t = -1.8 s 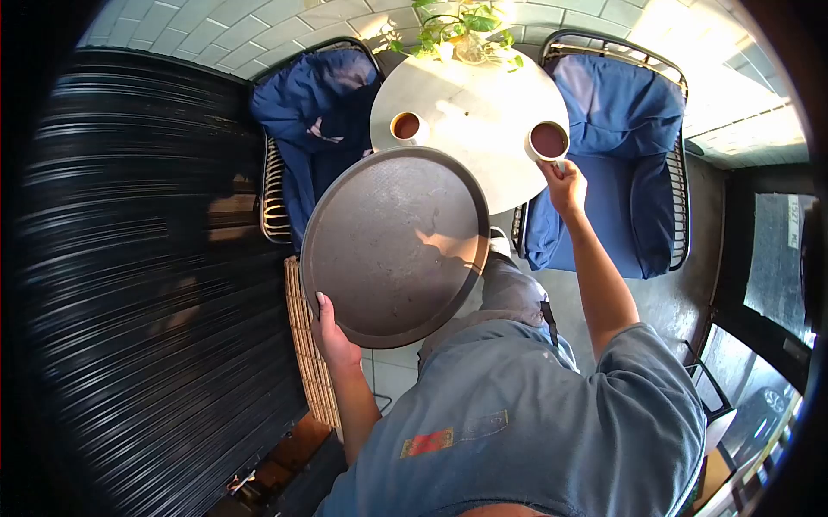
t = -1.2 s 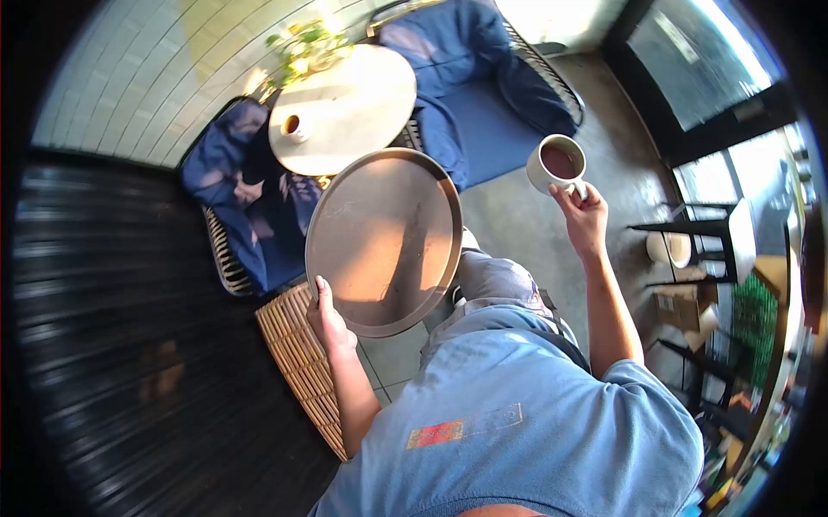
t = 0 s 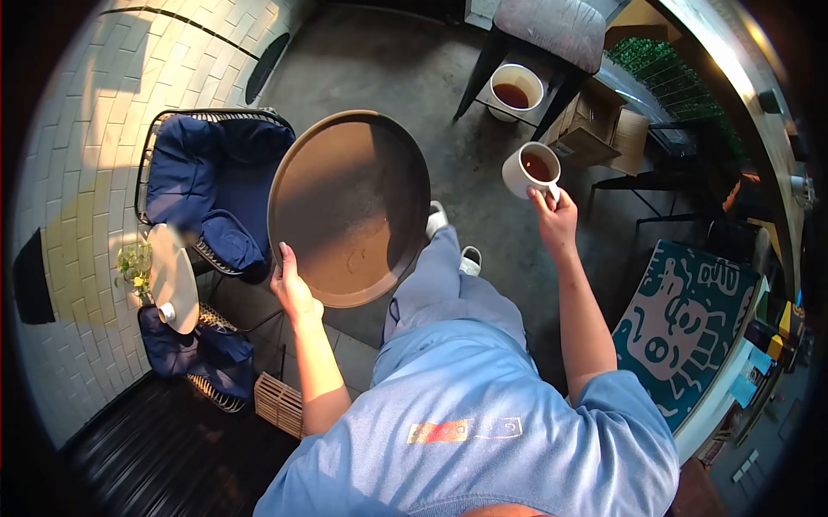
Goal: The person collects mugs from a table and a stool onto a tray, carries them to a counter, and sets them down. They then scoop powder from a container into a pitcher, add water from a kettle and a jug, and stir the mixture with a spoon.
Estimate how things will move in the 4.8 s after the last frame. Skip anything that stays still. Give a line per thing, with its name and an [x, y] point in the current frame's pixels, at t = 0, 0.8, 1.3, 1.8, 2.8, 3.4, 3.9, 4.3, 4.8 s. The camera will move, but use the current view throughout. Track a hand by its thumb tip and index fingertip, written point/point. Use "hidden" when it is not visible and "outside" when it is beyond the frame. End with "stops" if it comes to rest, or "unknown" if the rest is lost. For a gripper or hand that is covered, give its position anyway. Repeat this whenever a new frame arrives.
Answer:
round brown serving tray: [349, 208] [364, 147] [406, 193] [415, 200] [457, 233] [421, 241] [431, 202] [437, 211] [444, 222]
wide plain white mug: [532, 171] [518, 100] [522, 88] [530, 88] [567, 172] [535, 112] [523, 80] [523, 77] [523, 103]
left hand: [282, 240]/[297, 237] [317, 174]/[320, 180] [371, 224]/[373, 233] [386, 247]/[391, 244] [393, 301]/[399, 275] [373, 309]/[378, 286] [384, 256]/[394, 244] unknown
right hand: [529, 186]/[543, 202] [522, 96]/[527, 109] [532, 85]/[528, 94] [536, 89]/[523, 95] [581, 206]/[593, 203] [554, 112]/[545, 126] [541, 85]/[532, 92] [537, 77]/[533, 85] [528, 110]/[529, 122]

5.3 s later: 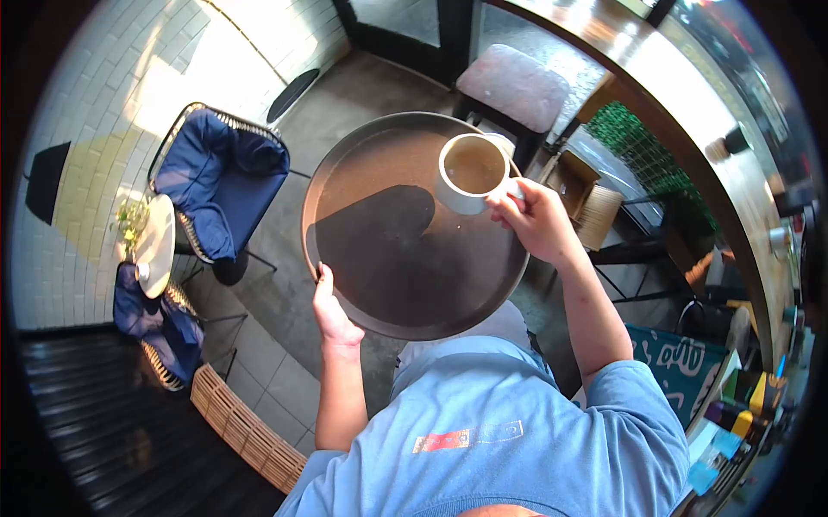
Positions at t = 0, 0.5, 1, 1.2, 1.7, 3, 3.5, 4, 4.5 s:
round brown serving tray: [415, 226] [490, 222] [596, 212] [623, 224] [660, 232] [387, 236] [372, 201] [373, 189] [359, 193]
wide plain white mug: [472, 172] [544, 188] [609, 180] [633, 192] [675, 208] [381, 196] [360, 191] [368, 184] [356, 182]
patterned mug with gold handle: [780, 240] [780, 240] [780, 240] [780, 240] [781, 238] [508, 178] [474, 155] [485, 146] [474, 161]
left hand: [323, 260]/[343, 244] [380, 242]/[406, 227] [525, 228]/[540, 215] [569, 235]/[578, 224] [622, 230]/[627, 223] [313, 317]/[326, 290] [315, 268]/[326, 246] [317, 238]/[327, 223] [302, 250]/[313, 235]
right hand: [490, 197]/[500, 204] [558, 221]/[568, 222] [776, 231]/[775, 239] [782, 252]/[789, 272] [777, 232]/[775, 243] [508, 184]/[516, 199] [488, 145]/[491, 159] [499, 149]/[497, 156] [472, 165]/[479, 177]

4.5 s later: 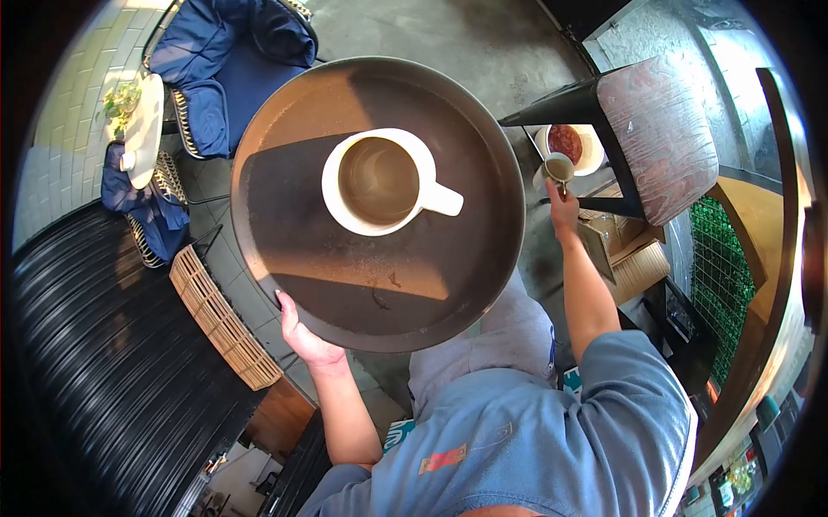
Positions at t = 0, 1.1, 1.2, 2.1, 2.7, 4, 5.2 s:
round brown serving tray: [378, 204] [301, 311] [299, 323] [238, 334] [197, 338] [111, 267] [118, 239]
wide plain white mug: [379, 182] [299, 257] [298, 274] [214, 297] [176, 307] [102, 243] [116, 221]
patterned mug with gold handle: [555, 172] [245, 362] [226, 345] [191, 296] [175, 320] [107, 278] [105, 269]
left hand: [278, 293]/[296, 263] [247, 353]/[256, 332] [246, 361]/[254, 339] [214, 369]/[215, 348] [193, 377]/[193, 355] [116, 307]/[115, 293] [115, 286]/[118, 276]
right hand: [550, 177]/[550, 191] [270, 417]/[313, 405] [247, 414]/[269, 389] [250, 433]/[257, 417] [188, 272]/[189, 243] [97, 186]/[110, 181] [128, 160]/[138, 156]

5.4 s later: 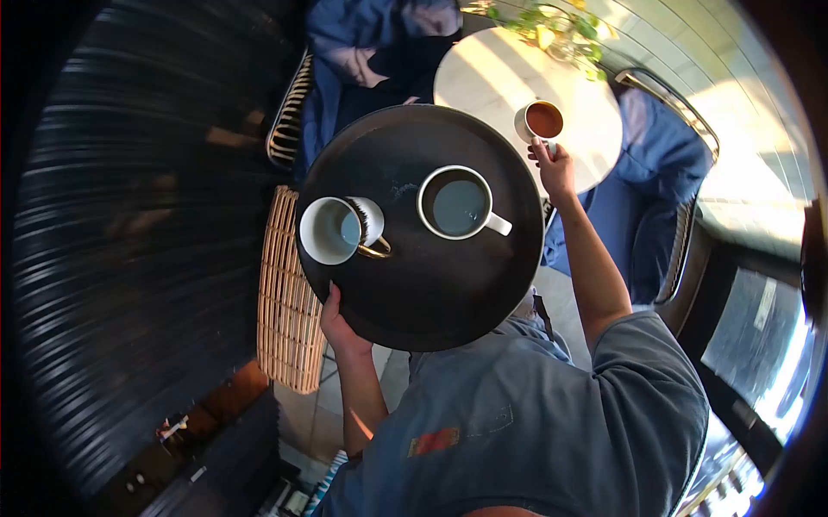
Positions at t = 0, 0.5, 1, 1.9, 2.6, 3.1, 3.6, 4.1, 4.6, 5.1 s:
round brown serving tray: [419, 227] [497, 340] [576, 438] [634, 451] [647, 426] [644, 423] [645, 425] [644, 430] [667, 445] [666, 461]
wide plain white mug: [455, 202] [539, 336] [595, 439] [637, 456] [648, 427] [644, 426] [644, 431] [652, 429] [678, 448] [680, 465]
patterned mug with gold handle: [342, 229] [454, 296] [586, 413] [659, 431] [663, 412] [659, 409] [659, 412] [661, 411] [689, 426] [691, 443]
white mug with orange interior: [540, 123] [635, 354] [621, 478] [617, 469] [627, 437] [625, 444] [623, 452] [621, 460] [655, 505] [661, 493]
left hand: [330, 282]/[344, 264] [408, 339]/[426, 324] [548, 431]/[553, 424] [646, 437]/[645, 439] [651, 428]/[650, 421] [649, 427]/[647, 417] [650, 427]/[648, 419] [645, 428]/[646, 422] [669, 435]/[669, 431] [669, 448]/[673, 446]
right hand: [534, 136]/[534, 144] [623, 353]/[618, 355] [612, 475]/[608, 472] [615, 467]/[609, 463] [627, 435]/[623, 435] [611, 434]/[616, 435] [626, 441]/[630, 442] [617, 459]/[612, 461] [647, 507]/[638, 509] [659, 489]/[647, 486]

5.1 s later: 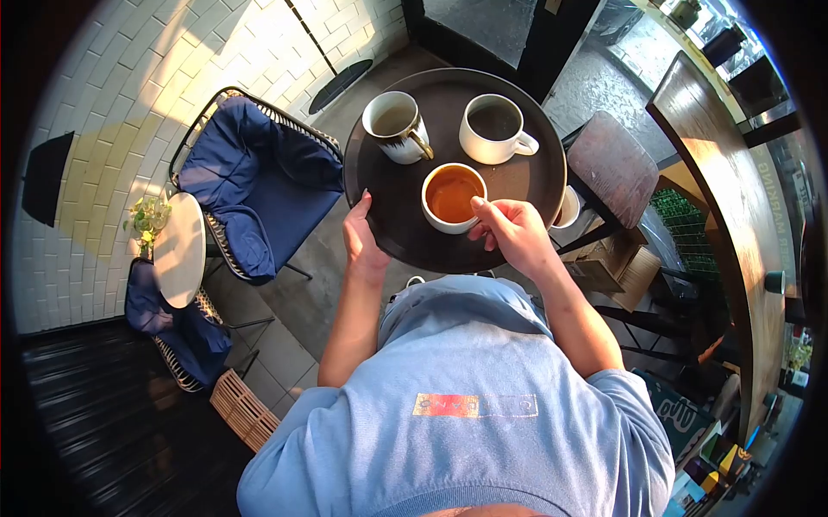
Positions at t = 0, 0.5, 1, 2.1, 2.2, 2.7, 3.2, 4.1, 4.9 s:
round brown serving tray: [455, 171] [452, 186] [464, 205] [413, 508] outside outside outside outside outside
wide plain white mug: [492, 129] [492, 144] [512, 170] [403, 492] [396, 516] outside outside outside outside
patterned mug with gold handle: [396, 125] [391, 140] [395, 161] outside outside outside outside outside outside
white mug with orange interior: [454, 198] [450, 217] [460, 254] [440, 510] outside outside outside outside outside
left hand: [366, 187]/[389, 171] [353, 211]/[376, 199] [363, 234]/[380, 216] outside outside outside outside outside outside
right hand: [476, 196]/[474, 225] [599, 143]/[595, 152] [563, 135]/[552, 131] [392, 451]/[383, 419] [376, 479]/[364, 451] outside outside outside outside

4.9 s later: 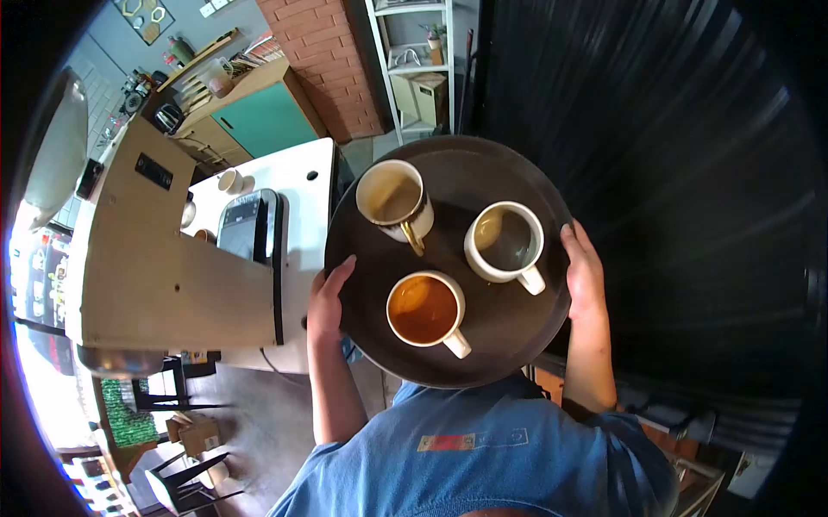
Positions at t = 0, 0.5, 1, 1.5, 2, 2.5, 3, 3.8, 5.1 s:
round brown serving tray: [449, 261] [419, 170] [418, 115] [423, 73] [426, 45] [398, 30] [315, 46] [227, 78] [165, 216]
wide plain white mug: [505, 242] [461, 143] [446, 94] [453, 58] [450, 33] [416, 18] [329, 28] [230, 66] [155, 216]
patterned mug with gold handle: [395, 200] [365, 137] [361, 96] [385, 57] [389, 30] [362, 22] [287, 46] [200, 93] [157, 239]
white mug with orange interior: [426, 308] [410, 211] [412, 148] [417, 95] [416, 61] [392, 42] [319, 54] [233, 82] [174, 206]
left hand: [344, 257]/[351, 253] [334, 183]/[343, 189] [340, 140]/[345, 149] [361, 82]/[363, 94] [367, 52]/[369, 64] [345, 41]/[349, 50] [275, 62]/[281, 69] [203, 102]/[208, 106] [175, 229]/[180, 232]
right hand: [567, 221]/[552, 207] [510, 120]/[498, 119] [484, 68]/[474, 72] [486, 43]/[481, 48] [482, 20]/[479, 25] [441, 5]/[435, 9] [346, 15]/[344, 22] [235, 52]/[233, 60] [144, 215]/[147, 222]

